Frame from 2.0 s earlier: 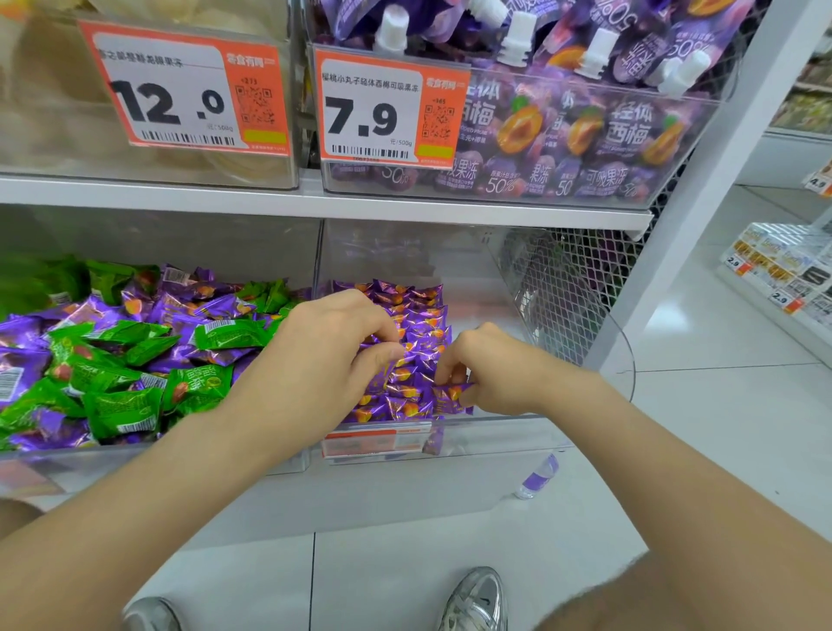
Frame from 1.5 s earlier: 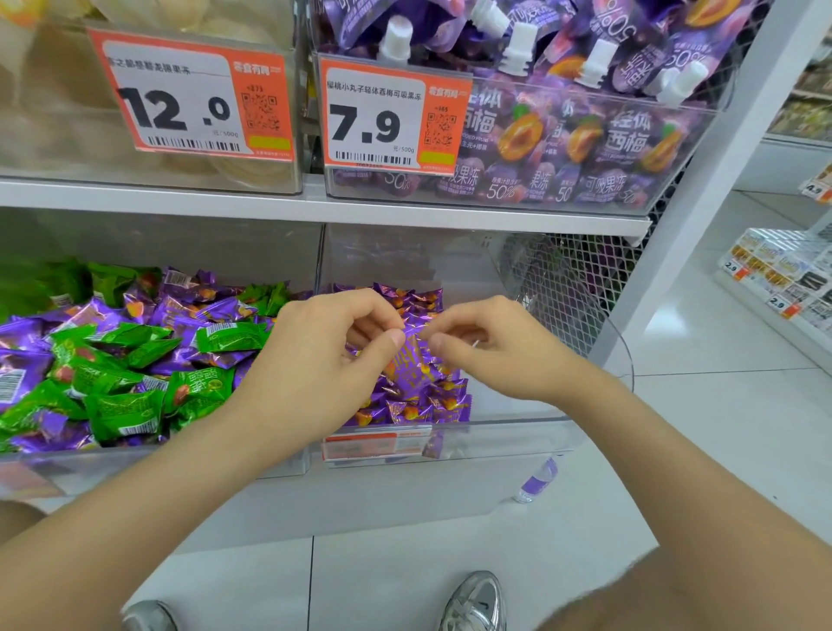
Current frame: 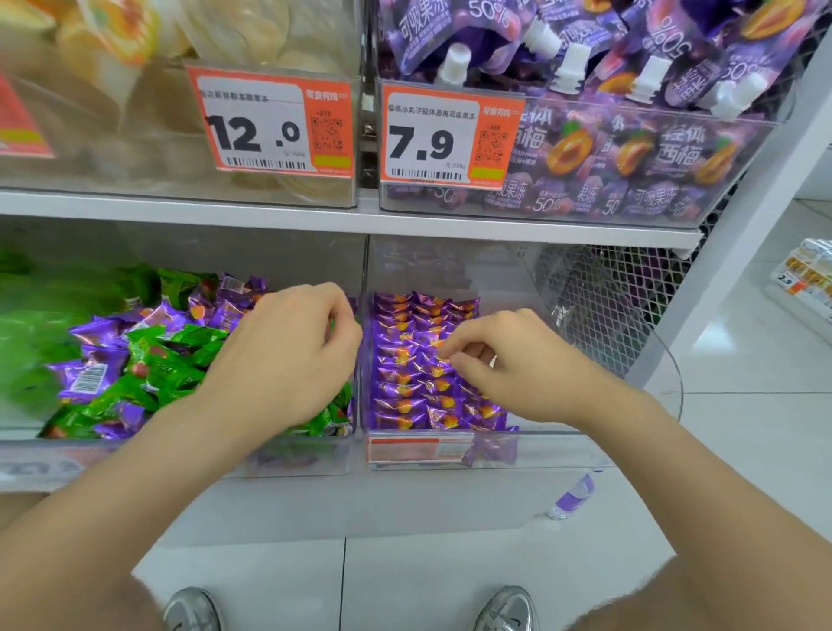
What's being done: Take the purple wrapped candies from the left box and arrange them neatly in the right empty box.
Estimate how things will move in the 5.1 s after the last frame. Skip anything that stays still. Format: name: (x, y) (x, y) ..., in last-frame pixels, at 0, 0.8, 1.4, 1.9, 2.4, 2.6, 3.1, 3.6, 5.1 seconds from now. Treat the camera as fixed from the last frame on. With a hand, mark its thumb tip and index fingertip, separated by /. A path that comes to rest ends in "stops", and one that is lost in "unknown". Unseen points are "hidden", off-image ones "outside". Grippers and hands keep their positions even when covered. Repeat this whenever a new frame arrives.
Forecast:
purple wrapped candy: hidden hidden (329, 302) (445, 330) (505, 440) (498, 444) (492, 445) (486, 443) hidden
purple wrapped candy: hidden hidden (290, 295) (372, 324) (429, 357) (430, 360) (429, 358) (438, 356) (497, 311)
left hand: (339, 320)/(343, 341) (277, 313)/(293, 309) (314, 335)/(313, 286) (379, 348)/(378, 292) (431, 381)/(448, 332) (434, 384)/(450, 337) (435, 387)/(449, 337) (440, 384)/(450, 332) (433, 324)/(424, 336)
right hand: (458, 356)/(445, 362) (337, 324)/(314, 329) (309, 321)/(310, 297) (450, 365)/(458, 335) (530, 414)/(497, 427) (526, 442)/(515, 438) (519, 436)/(518, 394) (494, 419)/(511, 401) (512, 313)/(504, 308)

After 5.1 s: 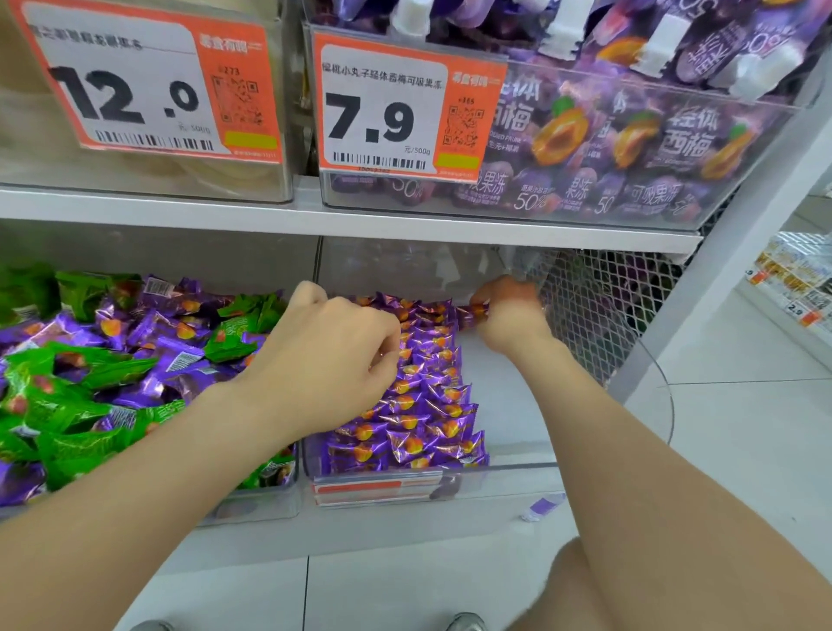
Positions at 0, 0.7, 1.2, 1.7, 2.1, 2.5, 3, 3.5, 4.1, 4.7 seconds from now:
purple wrapped candy: (471, 314) (460, 312) (451, 311) (451, 311) (451, 311) (451, 311) (451, 311) hidden hidden hidden
purple wrapped candy: hidden hidden hidden (162, 361) (174, 343) (190, 288) (265, 306) (460, 309) (469, 322) (469, 321)
purple wrapped candy: hidden hidden hidden hidden hidden (158, 308) (180, 324) (382, 320) hidden hidden
left hand: (395, 340)/(386, 354) (393, 350)/(394, 358) (134, 344)/(133, 323) (123, 366)/(144, 327) (170, 337)/(200, 294) (161, 314)/(156, 308) (192, 335)/(198, 323) (380, 329)/(387, 301) (425, 351)/(433, 322) (428, 347)/(435, 320)
right hand: (487, 315)/(479, 310) (471, 316)/(481, 325) (246, 363)/(222, 360) (159, 377)/(181, 341) (176, 361)/(190, 350) (192, 308)/(187, 300) (240, 327)/(252, 290) (443, 324)/(457, 302) (482, 329)/(474, 307) (484, 328)/(483, 313)

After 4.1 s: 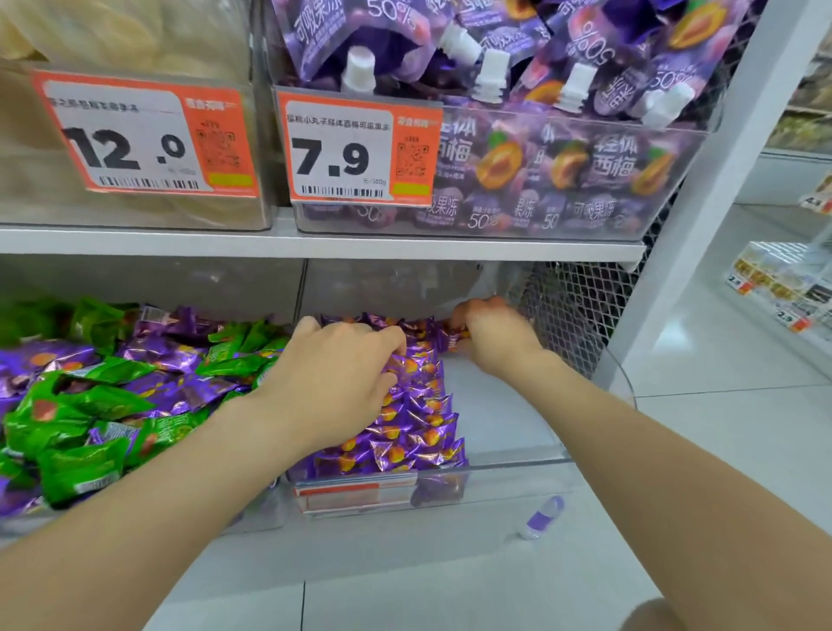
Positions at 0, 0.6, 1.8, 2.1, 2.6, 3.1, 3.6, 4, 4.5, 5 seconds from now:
purple wrapped candy: hidden hidden (377, 349) (377, 351) (389, 345) (416, 349) (465, 363) (458, 364) hidden hidden
purple wrapped candy: hidden hidden hidden hidden hidden (374, 340) (378, 361) (394, 361) (403, 355) (451, 349)
left hand: (400, 362)/(408, 334) (401, 356)/(408, 332) (393, 349)/(386, 324) (394, 351)/(388, 326) (413, 352)/(395, 333) (414, 378)/(395, 329) (403, 382)/(400, 360) (418, 370)/(422, 345) (429, 383)/(409, 347) (417, 370)/(411, 353)
right hand: (463, 343)/(455, 323) (466, 342)/(465, 329) (475, 354)/(462, 340) (461, 353)/(453, 341) (414, 330)/(403, 333) (434, 349)/(421, 356) (473, 366)/(463, 356) (456, 364)/(459, 351) (420, 345)/(406, 347) (461, 360)/(452, 340)

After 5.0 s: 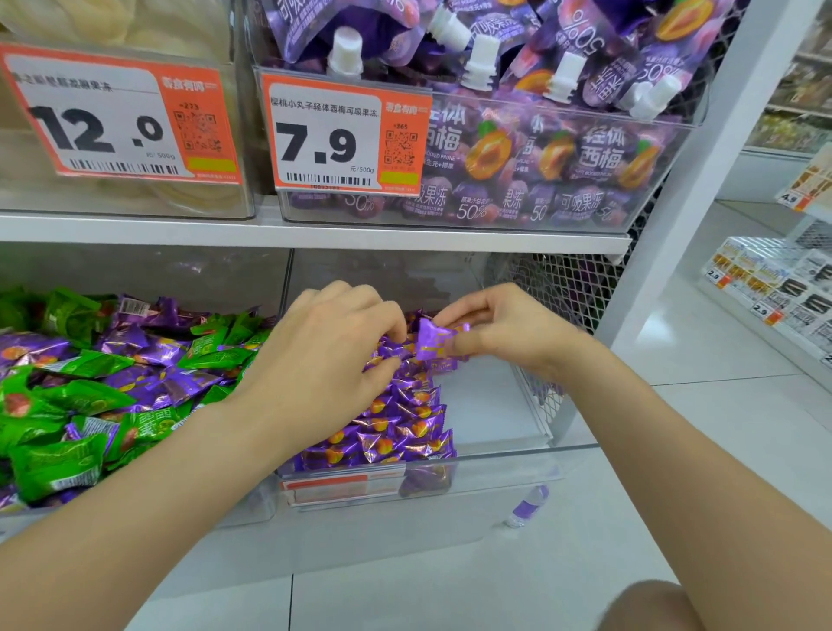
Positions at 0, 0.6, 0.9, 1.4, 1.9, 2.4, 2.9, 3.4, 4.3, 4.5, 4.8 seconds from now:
purple wrapped candy: (439, 341) (452, 370) (445, 370) hidden hidden hidden hidden hidden hidden hidden hidden
purple wrapped candy: hidden hidden hidden hidden hidden (178, 374) (156, 332) (195, 310) (460, 365) (450, 373) (450, 375)
purple wrapped candy: hidden hidden hidden hidden hidden hidden (135, 340) (142, 359) (354, 376) (363, 382) (368, 396)
left hand: (405, 361)/(399, 344) (373, 359)/(361, 367) (375, 361)/(363, 369) (288, 338)/(283, 349) (55, 340)/(60, 333) (151, 369)/(164, 331) (141, 337)/(137, 321) (179, 350)/(160, 340) (373, 385)/(366, 369) (381, 390)/(369, 377) (384, 400)/(374, 388)
right hand: (449, 352)/(440, 332) (455, 384)/(450, 366) (438, 380)/(449, 359) (388, 328)/(372, 341) (183, 374)/(194, 362) (147, 404)/(167, 366) (173, 324)/(201, 336) (180, 314)/(184, 330) (463, 374)/(461, 356) (465, 380)/(449, 367) (461, 377)/(456, 364)

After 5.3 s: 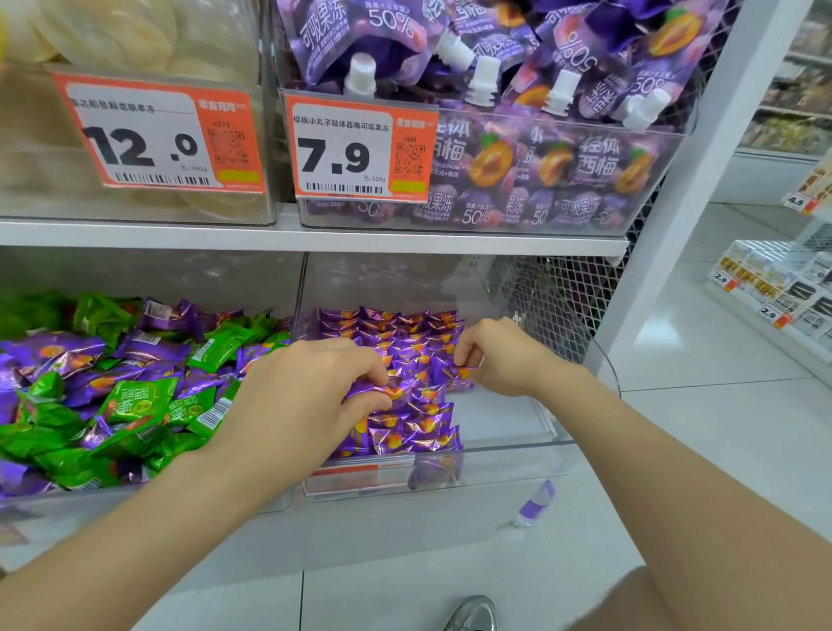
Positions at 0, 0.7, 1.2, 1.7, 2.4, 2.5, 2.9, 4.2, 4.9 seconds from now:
purple wrapped candy: (377, 392) (403, 365) (473, 346) (473, 389) (464, 393) (467, 388) (462, 390) hidden hidden
purple wrapped candy: hidden (379, 418) (367, 375) (373, 388) (373, 393) (375, 393) (376, 395) (415, 379) (480, 391)
left hand: (394, 394)/(385, 385) (414, 373)/(406, 359) (405, 381)/(394, 369) (403, 398)/(398, 390) (405, 406)/(398, 395) (406, 405)/(399, 394) (408, 413)/(402, 397) (406, 346)/(388, 365) (417, 421)/(423, 430)
right hand: (480, 373)/(462, 370) (420, 373)/(407, 374) (475, 359)/(483, 346) (484, 393)/(476, 381) (470, 401)/(469, 390) (480, 394)/(479, 385) (467, 397)/(474, 379) (413, 401)/(396, 370) (488, 400)/(483, 385)

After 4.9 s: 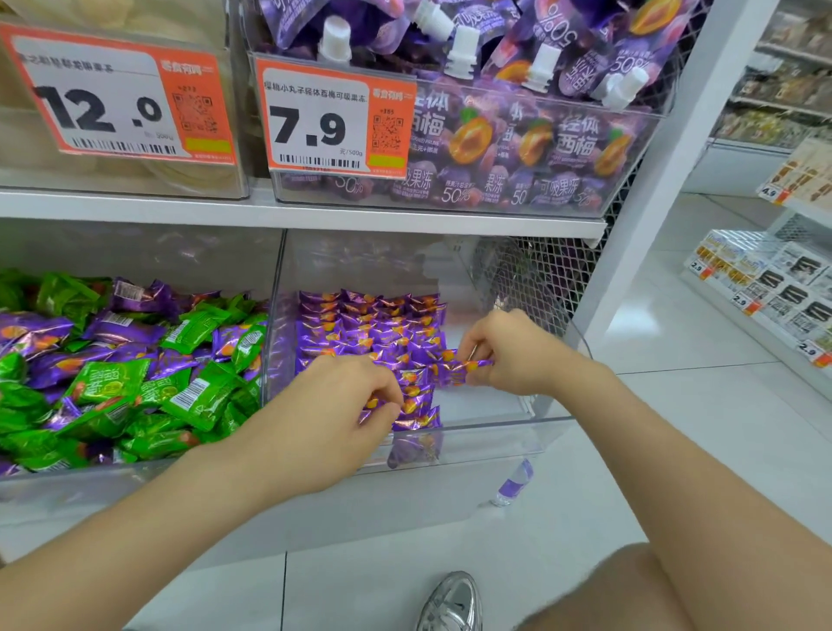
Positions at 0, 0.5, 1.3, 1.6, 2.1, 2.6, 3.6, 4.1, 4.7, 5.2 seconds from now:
purple wrapped candy: (460, 372) (450, 386) (449, 377) (444, 377) (445, 380) (444, 384) (444, 384) (444, 384) hidden hidden
purple wrapped candy: hidden hidden hidden hidden hidden hidden (84, 339) (100, 342) (74, 294) (232, 294)
purple wrapped candy: hidden hidden hidden hidden hidden hidden (35, 333) (54, 328) (6, 301) (155, 281)
left hand: (395, 400)/(402, 408) (399, 407)/(395, 427) (395, 413)/(386, 437) (395, 413)/(383, 440) (396, 414)/(380, 441) (377, 395)/(381, 413) outside/(24, 315) (63, 346)/(37, 317) (25, 317)/(30, 311) (172, 303)/(183, 281)
right hand: (468, 381)/(463, 366) (461, 386)/(462, 370) (450, 394)/(454, 362) (446, 398)/(452, 340) (439, 398)/(428, 336) (441, 364)/(446, 310) (86, 356)/(88, 304) (87, 367)/(86, 331) (57, 318)/(68, 314) (231, 290)/(247, 281)

